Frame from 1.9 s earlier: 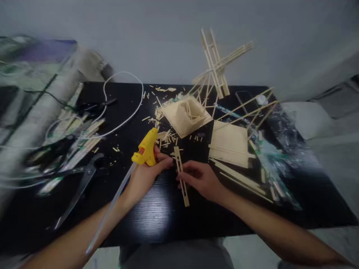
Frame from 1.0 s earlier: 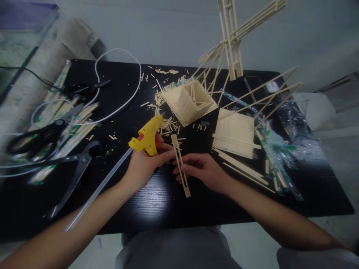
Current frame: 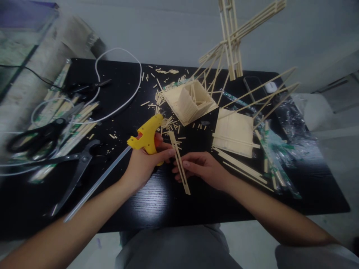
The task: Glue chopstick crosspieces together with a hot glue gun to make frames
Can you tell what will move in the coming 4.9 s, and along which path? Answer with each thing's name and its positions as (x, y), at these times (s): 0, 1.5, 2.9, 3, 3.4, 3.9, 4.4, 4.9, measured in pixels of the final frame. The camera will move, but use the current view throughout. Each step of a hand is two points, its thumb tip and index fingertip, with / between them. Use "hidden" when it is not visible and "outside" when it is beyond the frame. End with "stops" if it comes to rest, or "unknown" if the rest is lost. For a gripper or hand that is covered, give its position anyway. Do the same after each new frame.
yellow hot glue gun: (146, 136) (149, 137) (128, 128) (128, 128) (129, 128) (132, 130) (143, 135) (145, 136)
narrow chopstick frame with crosspieces: (180, 163) (181, 165) (171, 152) (171, 152) (171, 152) (173, 153) (179, 160) (180, 163)
left hand: (176, 151)/(161, 140) (178, 152)/(163, 143) (162, 136)/(146, 130) (162, 136)/(146, 130) (163, 138)/(146, 131) (166, 140)/(149, 133) (174, 148)/(159, 140) (176, 150)/(161, 141)
right hand: (182, 164)/(176, 165) (180, 165)/(181, 165) (176, 179)/(173, 183) (176, 177)/(174, 185) (176, 177)/(175, 185) (175, 179)/(173, 185) (182, 164)/(173, 169) (180, 168)/(176, 170)

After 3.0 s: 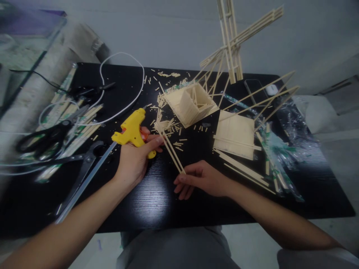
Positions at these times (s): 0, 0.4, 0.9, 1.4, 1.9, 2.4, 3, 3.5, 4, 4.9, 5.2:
yellow hot glue gun: (131, 130) (132, 130) (135, 132) (145, 137) (148, 138) (145, 137) (149, 138) (147, 137) (144, 136) (134, 132) (135, 133)
narrow chopstick frame with crosspieces: (173, 153) (173, 153) (175, 155) (180, 162) (182, 164) (182, 164) (183, 170) (181, 168) (179, 166) (180, 168) (181, 170)
left hand: (164, 138)/(148, 132) (165, 139)/(148, 132) (168, 141)/(151, 135) (175, 150)/(161, 142) (178, 152)/(163, 143) (176, 149)/(161, 142) (179, 152)/(165, 142) (177, 153)/(164, 142) (175, 151)/(160, 141) (170, 144)/(152, 136) (170, 144)/(153, 135)
right hand: (177, 178)/(175, 186) (177, 178)/(176, 187) (177, 180)/(174, 186) (183, 165)/(175, 170) (182, 169)/(177, 171) (180, 169)/(177, 171) (183, 173)/(178, 179) (182, 175)/(178, 172) (178, 178)/(177, 173) (178, 182)/(176, 175) (181, 178)/(179, 175)

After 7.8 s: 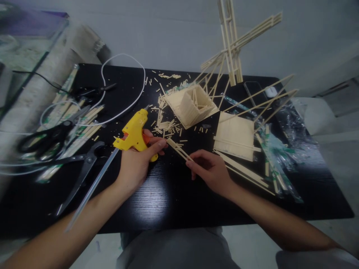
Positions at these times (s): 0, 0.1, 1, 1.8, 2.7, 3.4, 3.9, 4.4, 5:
yellow hot glue gun: (134, 132) (134, 132) (133, 132) (135, 132) (136, 132) (139, 134) stops
narrow chopstick frame with crosspieces: (187, 158) (187, 158) (188, 157) (187, 157) (194, 150) (192, 152) (192, 152) (191, 152) (190, 154)
left hand: (167, 141)/(151, 136) (166, 141)/(151, 135) (166, 142)/(151, 135) (164, 141)/(151, 135) (164, 141)/(152, 135) (161, 139)/(155, 137) (167, 146)/(156, 138) stops
right hand: (185, 163)/(189, 164) (185, 163)/(189, 164) (186, 162)/(189, 164) (186, 161)/(189, 162) (190, 152)/(192, 156) (190, 154)/(191, 157) (189, 154)/(191, 157) (189, 155)/(191, 158) (188, 157)/(191, 160)

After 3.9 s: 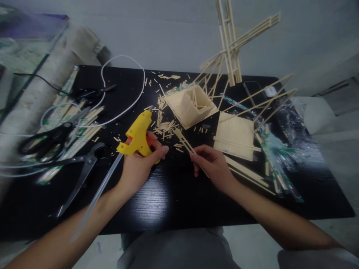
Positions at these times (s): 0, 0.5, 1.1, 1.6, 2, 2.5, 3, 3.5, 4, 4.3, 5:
yellow hot glue gun: (137, 135) (140, 136) (139, 136) (137, 137) (136, 136) (137, 136) (143, 138) stops
narrow chopstick frame with crosspieces: (192, 152) (191, 152) (189, 154) (188, 155) (187, 158) (186, 163) (188, 166) (192, 166) (191, 164) (188, 164) (187, 164)
left hand: (167, 146)/(155, 139) (165, 142)/(157, 142) (166, 142)/(156, 141) (168, 146)/(154, 141) (166, 142)/(154, 139) (167, 142)/(153, 139) (170, 145)/(160, 144) (172, 146)/(164, 146) stops
right hand: (189, 154)/(191, 157) (188, 155)/(191, 158) (188, 157)/(191, 160) (187, 160)/(189, 162) (186, 162)/(188, 163) (182, 168)/(186, 169) (183, 167)/(184, 168) (185, 164)/(187, 167) (185, 164)/(187, 168) (183, 167)/(184, 169) (182, 167)/(184, 170)

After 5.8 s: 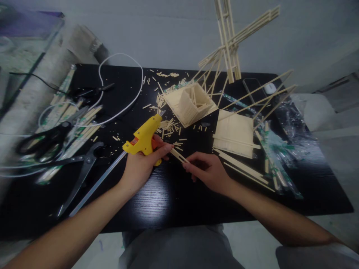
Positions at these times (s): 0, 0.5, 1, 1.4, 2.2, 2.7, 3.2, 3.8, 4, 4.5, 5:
yellow hot glue gun: (144, 137) (146, 137) (147, 138) (147, 138) (151, 139) (152, 139) (152, 139) (147, 137) (150, 138) stops

